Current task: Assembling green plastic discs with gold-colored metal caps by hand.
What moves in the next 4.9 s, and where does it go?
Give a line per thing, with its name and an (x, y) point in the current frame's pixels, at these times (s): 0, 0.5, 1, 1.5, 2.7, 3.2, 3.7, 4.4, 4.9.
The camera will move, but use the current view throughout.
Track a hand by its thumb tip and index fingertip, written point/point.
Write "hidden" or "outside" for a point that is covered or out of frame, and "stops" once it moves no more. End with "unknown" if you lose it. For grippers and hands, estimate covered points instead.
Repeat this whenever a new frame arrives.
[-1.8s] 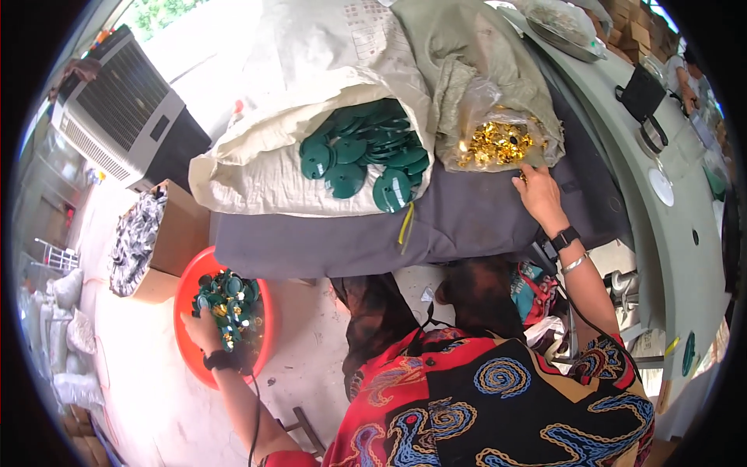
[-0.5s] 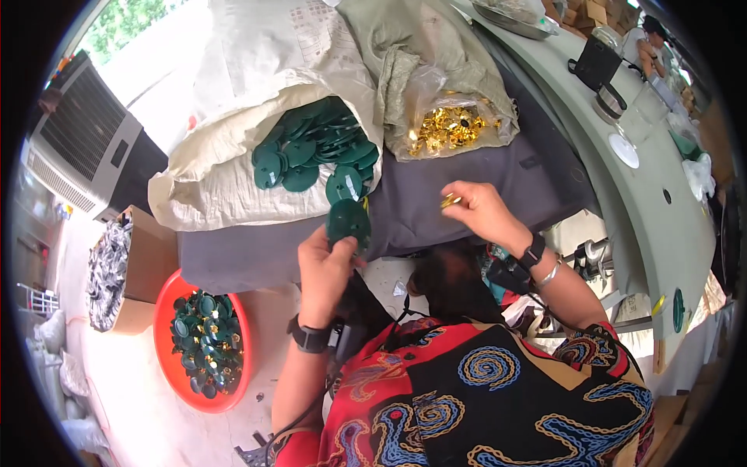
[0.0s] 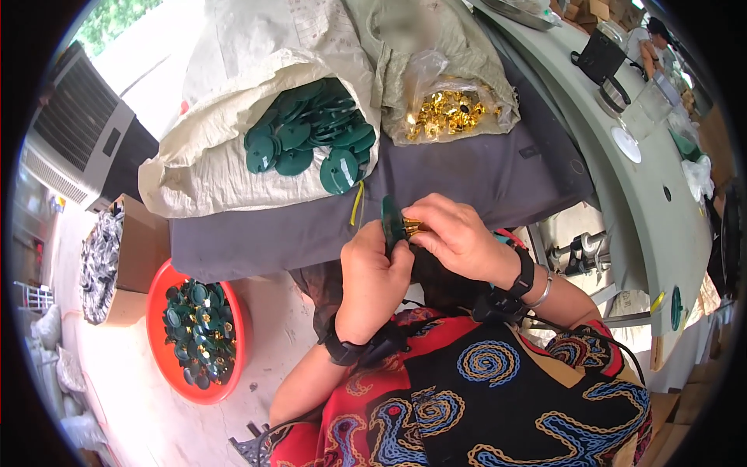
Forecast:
green plastic disc: (390, 224) (355, 238) hidden hidden hidden hidden hidden hidden hidden
gold metal cap: (410, 226) (369, 239) hidden hidden hidden hidden hidden hidden hidden
green plastic disc: (338, 173) (338, 173) (338, 173) (342, 170) (390, 217) (389, 221) hidden hidden hidden
left hand: (397, 239)/(401, 233) (359, 253)/(358, 240) (169, 310)/(149, 317) (344, 174)/(318, 152) (397, 232)/(389, 225) (394, 249)/(399, 234) (182, 293)/(184, 291) (259, 156)/(254, 150) (270, 169)/(257, 169)
right hand: (416, 233)/(407, 212) (376, 234)/(375, 237) (459, 137)/(456, 125) (471, 137)/(469, 131) (414, 231)/(407, 207) (400, 234)/(399, 231) (471, 151)/(474, 137) (462, 179)/(453, 162) (466, 179)/(460, 167)

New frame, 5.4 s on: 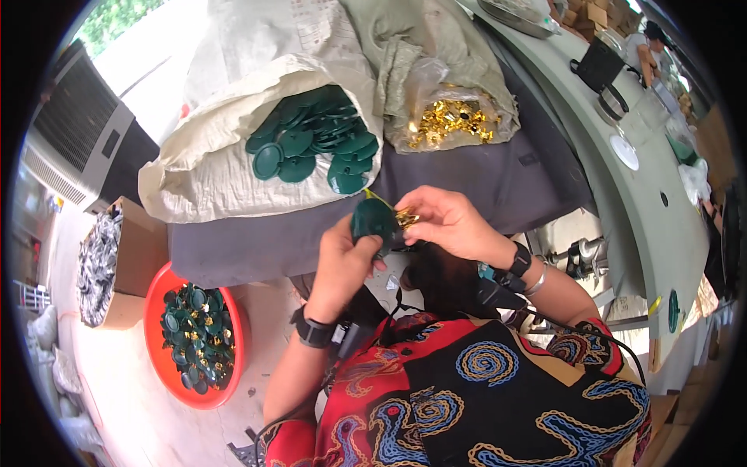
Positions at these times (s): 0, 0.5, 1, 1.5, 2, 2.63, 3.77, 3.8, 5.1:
green plastic disc: (373, 225) (368, 239) (392, 254) (389, 249) (392, 218) hidden hidden hidden hidden
gold metal cap: (405, 218) (409, 234) (413, 249) (403, 252) (401, 216) (397, 165) hidden hidden hidden
left hand: (376, 236)/(382, 224) (381, 253)/(385, 247) (400, 263)/(407, 256) (399, 265)/(394, 260) (411, 253)/(395, 237) (382, 192)/(369, 188) (216, 205)/(211, 192) (217, 205)/(212, 192) (292, 128)/(279, 114)
right hand: (409, 230)/(399, 211) (392, 260)/(390, 243) (412, 258)/(403, 249) (408, 262)/(402, 245) (399, 217)/(396, 227) (387, 152)/(389, 166) (443, 191)/(443, 183) stops

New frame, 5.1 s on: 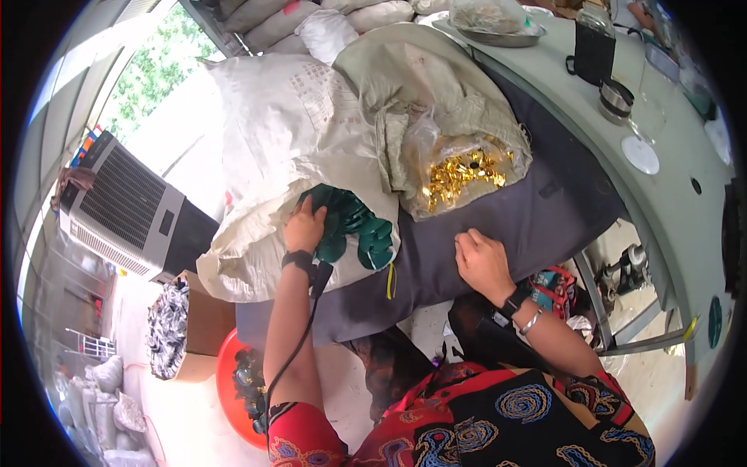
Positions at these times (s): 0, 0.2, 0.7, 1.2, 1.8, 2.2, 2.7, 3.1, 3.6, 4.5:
green plastic disc: hidden hidden hidden (314, 270) (301, 273) (303, 275) (278, 286) (310, 297) (410, 302) (339, 318)
gold metal cap: hidden hidden hidden hidden hidden hidden (465, 218) (478, 237) (432, 307) (355, 321)
left hand: (323, 208)/(309, 196) (352, 177)/(346, 167) (353, 203)/(336, 202) (309, 266)/(302, 265) (303, 280)/(285, 273) (301, 286)/(295, 278) (280, 290)/(275, 291) (312, 306)/(314, 309) (416, 318)/(413, 310) (346, 333)/(349, 331)
right hand: (460, 246)/(462, 243) (463, 248)/(465, 244) (465, 242)/(467, 239) (463, 243)/(466, 240) (466, 224)/(465, 219) (476, 170)/(475, 169) (468, 219)/(471, 207) (483, 243)/(476, 231) (433, 318)/(424, 299) (410, 305)/(411, 287)

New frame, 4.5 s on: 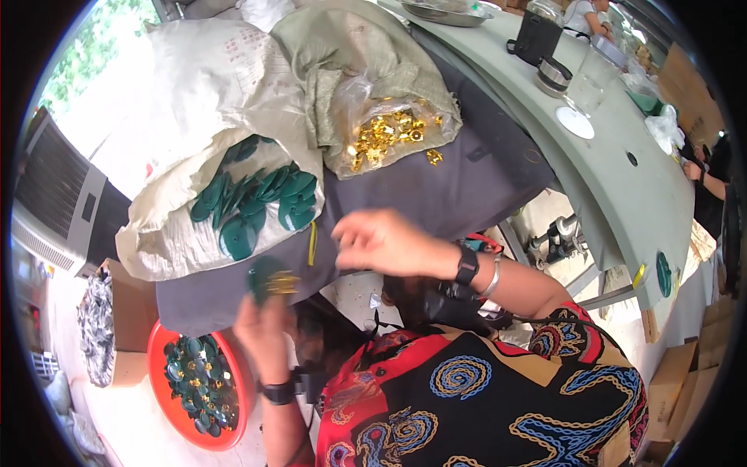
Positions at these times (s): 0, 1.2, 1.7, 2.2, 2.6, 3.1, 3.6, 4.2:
green plastic disc: (237, 238) (252, 239) (329, 264) (332, 267) (279, 274) hidden hidden hidden
gold metal cap: (433, 156) (409, 211) (350, 262) (347, 266) (296, 277) hidden hidden hidden
left hand: (274, 296)/(277, 294) (261, 242)/(255, 238) (344, 273)/(345, 268) (349, 279)/(346, 272) (290, 292)/(288, 284) (159, 371)/(158, 375) (207, 310)/(198, 300) (222, 259)/(213, 250)
right hand: (342, 260)/(342, 241) (415, 214)/(407, 198) (364, 269)/(350, 246) (371, 271)/(349, 251) (332, 261)/(330, 252) (381, 150)/(372, 143) (378, 180)/(367, 169) (405, 173)/(404, 168)

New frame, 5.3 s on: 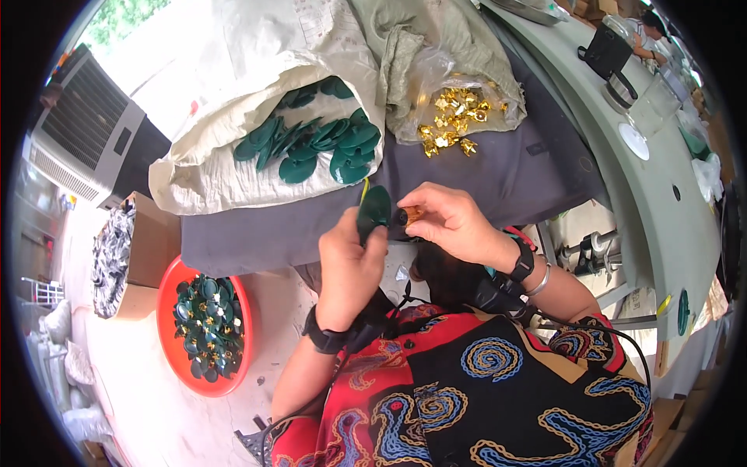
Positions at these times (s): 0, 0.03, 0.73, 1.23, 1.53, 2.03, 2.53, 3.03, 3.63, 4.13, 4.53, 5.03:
green plastic disc: (373, 215) (378, 217) (399, 221) (396, 234) (389, 234) (381, 235) (336, 221) hidden hidden hidden hidden hidden
gold metal cap: (407, 216) (406, 218) (416, 225) (408, 231) (403, 234) (396, 239) (353, 230) hidden hidden hidden hidden hidden
gold metal cap: hidden hidden hidden hidden hidden hidden hidden (474, 149) (474, 151) (454, 149) (454, 149) (458, 161)
left hand: (375, 227)/(375, 212) (383, 230)/(383, 216) (405, 242)/(403, 230) (402, 256)/(391, 258) (394, 251)/(388, 249) (389, 253)/(389, 234) (341, 241)/(343, 235) (176, 298)/(176, 300) (290, 165)/(284, 159) (294, 177)/(269, 170) (286, 183)/(271, 191) (293, 200)/(291, 194)
right hand: (411, 229)/(402, 209) (409, 231)/(403, 210) (420, 235)/(416, 218) (394, 243)/(394, 247) (388, 242)/(389, 242) (394, 248)/(396, 233) (381, 244)/(380, 227) (469, 156)/(474, 136) (474, 156)/(477, 150) (456, 160)/(461, 157) (453, 159)/(461, 155) (457, 167)/(458, 153)

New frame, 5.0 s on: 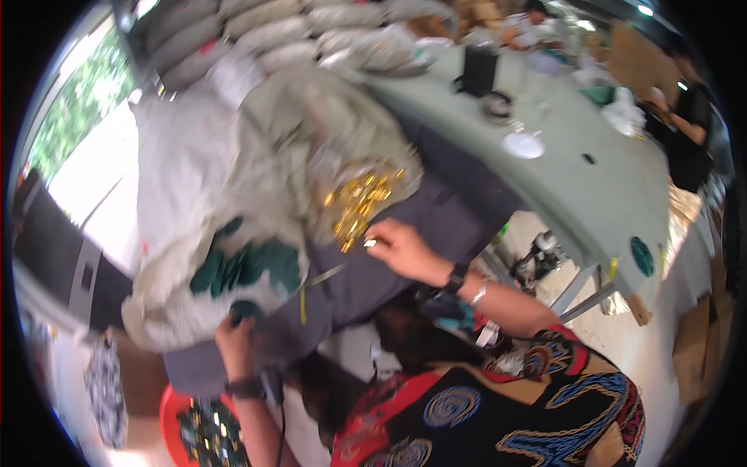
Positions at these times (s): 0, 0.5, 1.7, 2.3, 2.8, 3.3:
green plastic disc: (244, 314) (326, 308) hidden hidden hidden hidden
gold metal cap: (371, 243) (345, 306) hidden hidden hidden hidden
green plastic disc: hidden hidden hidden (283, 277) (277, 300) (322, 310)
gold metal cap: hidden hidden hidden (367, 258) (364, 257) (340, 305)
left hand: (248, 319)/(246, 314) (338, 323)/(332, 315) (182, 426)/(186, 426) (290, 283)/(271, 282) (284, 303)/(283, 305) (329, 323)/(332, 313)
right hand: (372, 249)/(369, 236) (349, 318)/(339, 300) (354, 250)/(351, 233) (370, 263)/(365, 250) (368, 264)/(362, 251) (347, 312)/(334, 298)

